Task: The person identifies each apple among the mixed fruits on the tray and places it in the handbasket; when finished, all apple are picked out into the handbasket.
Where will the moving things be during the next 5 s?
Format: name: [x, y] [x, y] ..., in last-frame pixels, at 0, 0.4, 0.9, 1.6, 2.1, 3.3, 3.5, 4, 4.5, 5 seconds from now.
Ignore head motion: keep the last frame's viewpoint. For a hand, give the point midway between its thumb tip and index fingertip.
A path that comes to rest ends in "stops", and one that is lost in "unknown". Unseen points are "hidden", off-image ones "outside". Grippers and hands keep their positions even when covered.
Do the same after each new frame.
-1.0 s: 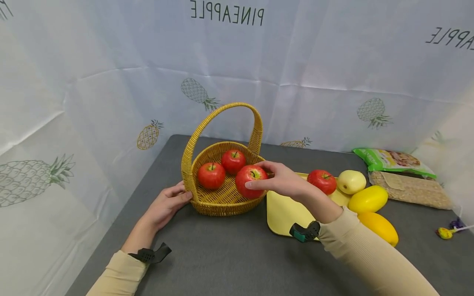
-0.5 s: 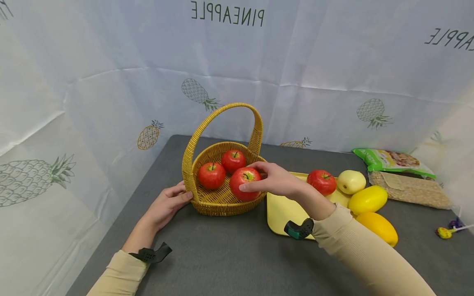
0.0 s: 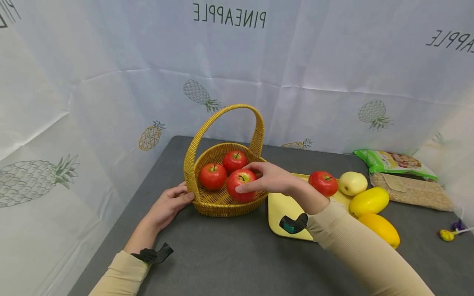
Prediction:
red apple: [242, 186] [240, 186] [238, 187] [233, 190] [230, 191] [223, 193] stops
right hand: [240, 182] [237, 182] [235, 184] [229, 187] [226, 191] [221, 192] [222, 192] [225, 190] [230, 189] [241, 182]

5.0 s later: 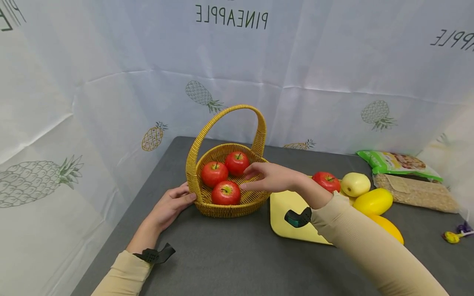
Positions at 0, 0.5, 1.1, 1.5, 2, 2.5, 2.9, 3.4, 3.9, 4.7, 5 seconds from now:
right hand: [243, 182] [256, 178] [271, 180] [280, 185] [291, 188] [297, 189] [309, 183] [328, 177] stops

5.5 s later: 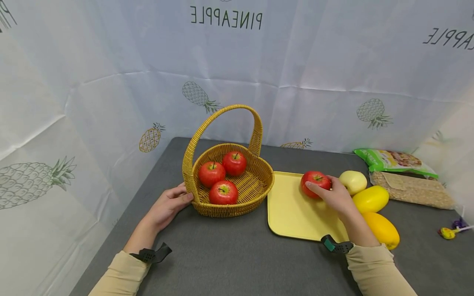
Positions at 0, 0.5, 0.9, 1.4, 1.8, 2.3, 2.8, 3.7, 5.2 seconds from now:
red apple: [315, 185] [310, 186] [304, 187] [304, 187] [302, 185] [299, 183] [298, 180] [286, 176] [268, 174]
right hand: [319, 181] [311, 184] [305, 184] [304, 184] [306, 182] [303, 180] [301, 176] [288, 174] [267, 170]

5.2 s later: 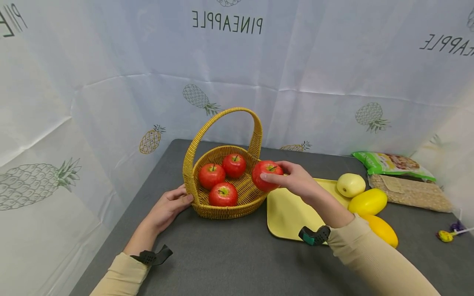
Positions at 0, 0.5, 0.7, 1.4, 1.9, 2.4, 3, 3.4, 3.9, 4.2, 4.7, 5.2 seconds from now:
red apple: [267, 176] [258, 177] [255, 179] [247, 186] stops
right hand: [267, 173] [258, 173] [254, 174] [245, 184] [247, 183] [247, 183] [245, 184] [245, 184] [245, 184] [248, 179] [268, 176] [294, 178]

